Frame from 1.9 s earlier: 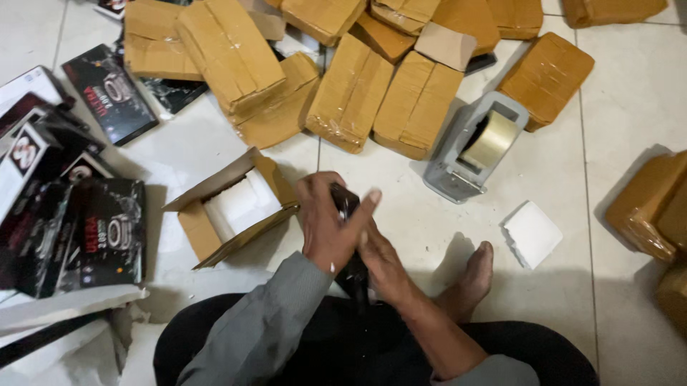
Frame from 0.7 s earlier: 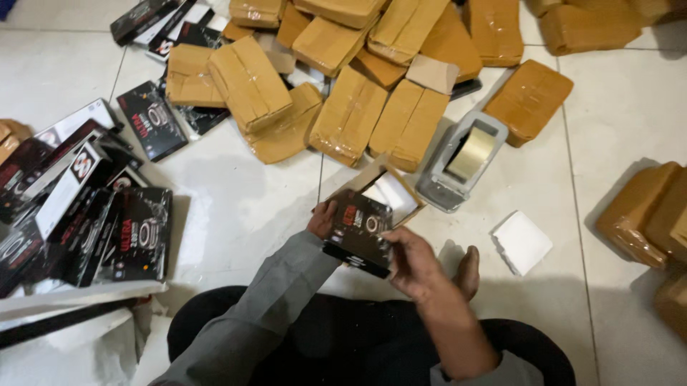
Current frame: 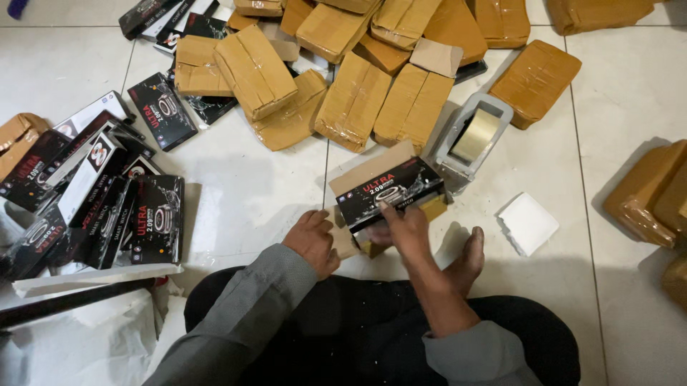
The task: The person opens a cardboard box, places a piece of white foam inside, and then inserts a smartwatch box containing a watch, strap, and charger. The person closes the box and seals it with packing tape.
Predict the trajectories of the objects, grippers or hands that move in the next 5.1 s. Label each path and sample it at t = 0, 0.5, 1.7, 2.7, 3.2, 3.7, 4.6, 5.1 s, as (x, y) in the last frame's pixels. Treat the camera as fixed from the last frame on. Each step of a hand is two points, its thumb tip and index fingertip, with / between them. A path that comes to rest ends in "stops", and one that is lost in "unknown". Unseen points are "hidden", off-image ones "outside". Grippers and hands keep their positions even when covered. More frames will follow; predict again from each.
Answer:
black smartwatch box: (389, 194) (404, 193) (361, 200) (360, 203) (356, 208) (356, 207) (356, 210) (346, 220)
brown cardboard box with flaps: (389, 206) (393, 198) (358, 213) (361, 210) (359, 211) (359, 210) (355, 216) (347, 222)
left hand: (331, 247)/(326, 240) (381, 226)/(364, 184) (378, 229)/(340, 189) (367, 215)/(344, 178) (348, 235)/(327, 228) (349, 228)/(330, 231) (341, 201)/(311, 199) (323, 205)/(300, 219)
right hand: (385, 203)/(382, 204) (408, 233)/(419, 211) (395, 222)/(399, 220) (387, 228)/(395, 225) (371, 237)/(390, 238) (371, 233)/(390, 232) (393, 231)/(406, 213) (386, 228)/(394, 220)

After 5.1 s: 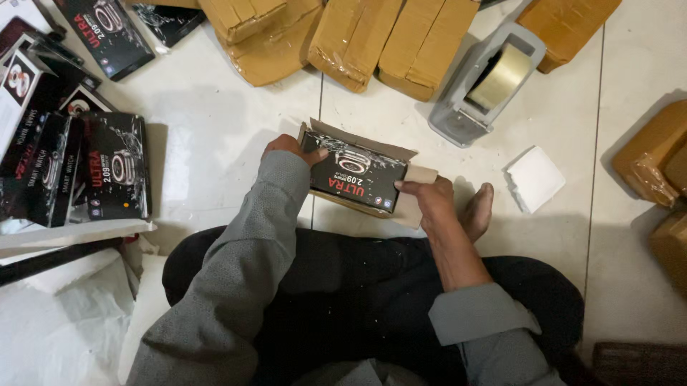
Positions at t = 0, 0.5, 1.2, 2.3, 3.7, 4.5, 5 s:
black smartwatch box: (353, 173) (353, 176) (352, 183) (344, 181) (345, 182) (333, 181) (326, 181)
brown cardboard box with flaps: (356, 176) (355, 178) (352, 186) (350, 184) (335, 187) (320, 180) (326, 178)
left hand: (327, 154)/(300, 169) (326, 161)/(300, 172) (332, 188)/(297, 166) (301, 152)/(304, 155) (356, 233)/(322, 146) (347, 201)/(323, 151) (305, 162)/(284, 158)
right hand: (399, 184)/(406, 176) (396, 186)/(410, 190) (404, 181)/(396, 176) (380, 181)/(399, 180) (377, 197)/(385, 169) (339, 188)/(330, 151) (345, 175)/(331, 154)

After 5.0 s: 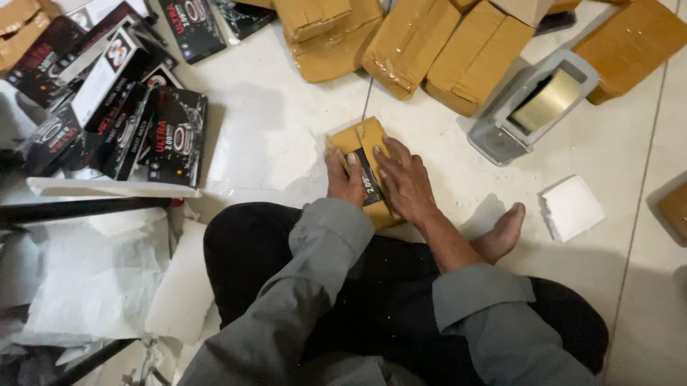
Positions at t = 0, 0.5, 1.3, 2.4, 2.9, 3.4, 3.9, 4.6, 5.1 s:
black smartwatch box: (366, 177) (370, 149) hidden hidden hidden hidden hidden hidden hidden
brown cardboard box with flaps: (367, 174) (372, 163) (389, 166) (391, 178) (391, 183) (389, 183) (382, 184) (381, 183) (385, 177)
left hand: (350, 156)/(329, 150) (380, 150)/(354, 118) (405, 195)/(419, 126) (378, 208)/(380, 148) (389, 213)/(399, 150) (382, 213)/(402, 156) (388, 218)/(411, 160) (401, 217)/(421, 162) (410, 216)/(428, 157)
right hand: (385, 173)/(375, 151) (389, 164)/(390, 142) (417, 165)/(440, 156) (398, 219)/(415, 165) (400, 222)/(410, 155) (394, 210)/(408, 156) (417, 231)/(446, 149) (433, 210)/(451, 177) (442, 220)/(439, 186)

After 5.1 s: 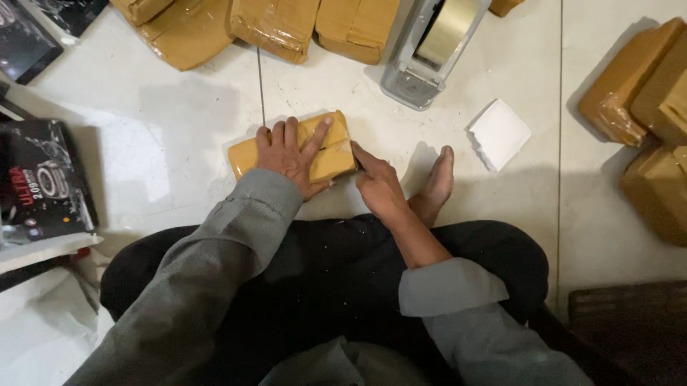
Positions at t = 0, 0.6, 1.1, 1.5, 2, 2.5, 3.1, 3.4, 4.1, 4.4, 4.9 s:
left hand: (331, 187)/(328, 119) (328, 180)/(328, 119) (321, 186)/(295, 115) (322, 185)/(289, 122) (300, 191)/(279, 117) (271, 174)/(258, 117) (310, 180)/(289, 118) (298, 159)/(279, 113) (271, 144)/(221, 100) (314, 185)/(298, 116) (329, 182)/(308, 115)
right hand: (365, 181)/(354, 145) (335, 150)/(343, 115) (323, 121)/(331, 114) (318, 182)/(308, 108) (328, 157)/(310, 116) (325, 150)/(309, 107) (334, 161)/(312, 119) (329, 160)/(308, 115) (327, 152)/(311, 109) (324, 144)/(304, 104) (342, 178)/(318, 112)

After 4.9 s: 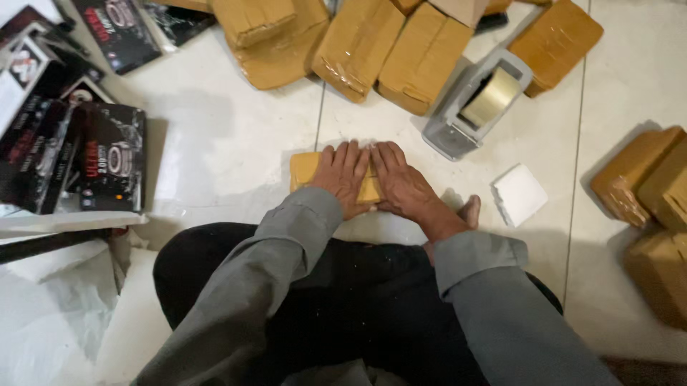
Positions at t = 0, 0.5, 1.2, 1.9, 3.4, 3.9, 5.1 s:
brown cardboard box with flaps: (343, 178) (343, 172) (372, 171) (399, 158) (414, 153) (370, 166) (382, 157)
strip of clear tape: hidden hidden hidden hidden (466, 143) (423, 156) (440, 162)
left hand: (369, 208)/(364, 147) (371, 201)/(389, 151) (400, 202)/(421, 155) (421, 187)/(448, 141) (440, 179)/(462, 158) (386, 202)/(418, 148) (386, 192)/(444, 149)
right hand: (380, 207)/(372, 145) (411, 200)/(411, 157) (507, 149)/(503, 144) (478, 108)/(483, 120) (467, 148)/(460, 154) (440, 163)/(438, 165) (440, 171)/(438, 168)

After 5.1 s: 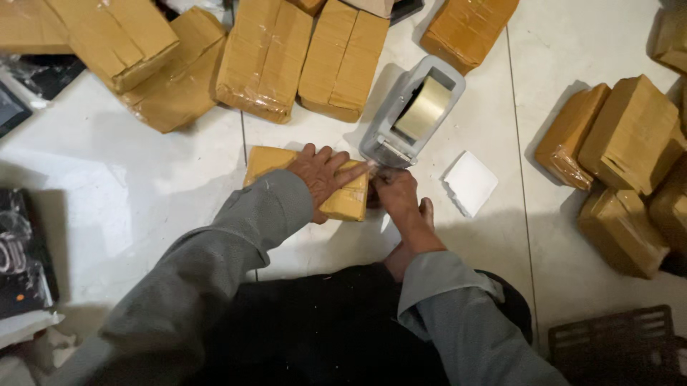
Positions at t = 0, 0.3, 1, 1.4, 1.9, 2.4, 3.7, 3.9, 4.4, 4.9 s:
brown cardboard box with flaps: (307, 184) (310, 170) (300, 163) (271, 228) (270, 231) (271, 231) (276, 228) (273, 235) (274, 225) (274, 227)
gray tape dispenser: (412, 114) (422, 104) (427, 105) (401, 112) stops
strip of clear tape: (374, 172) (392, 171) (367, 181) (332, 199) (313, 214) (318, 212) (324, 218) (320, 220) (323, 219) (325, 224)
left hand: (320, 221)/(371, 163) (323, 218)/(389, 171) (320, 198)/(373, 143) (311, 248)/(302, 180) (295, 256)/(286, 186) (312, 266)/(299, 194) (299, 238)/(303, 204) (303, 242)/(323, 198) (311, 238)/(315, 196) (316, 255)/(312, 199)
right hand: (377, 176)/(376, 172) (381, 173)/(379, 177) (363, 208)/(366, 221) (347, 213)/(353, 223) (318, 233)/(331, 238) (317, 237)/(324, 238) (324, 237)/(329, 243) (323, 240)/(327, 247) (330, 242)/(341, 249) (330, 244)/(344, 250)

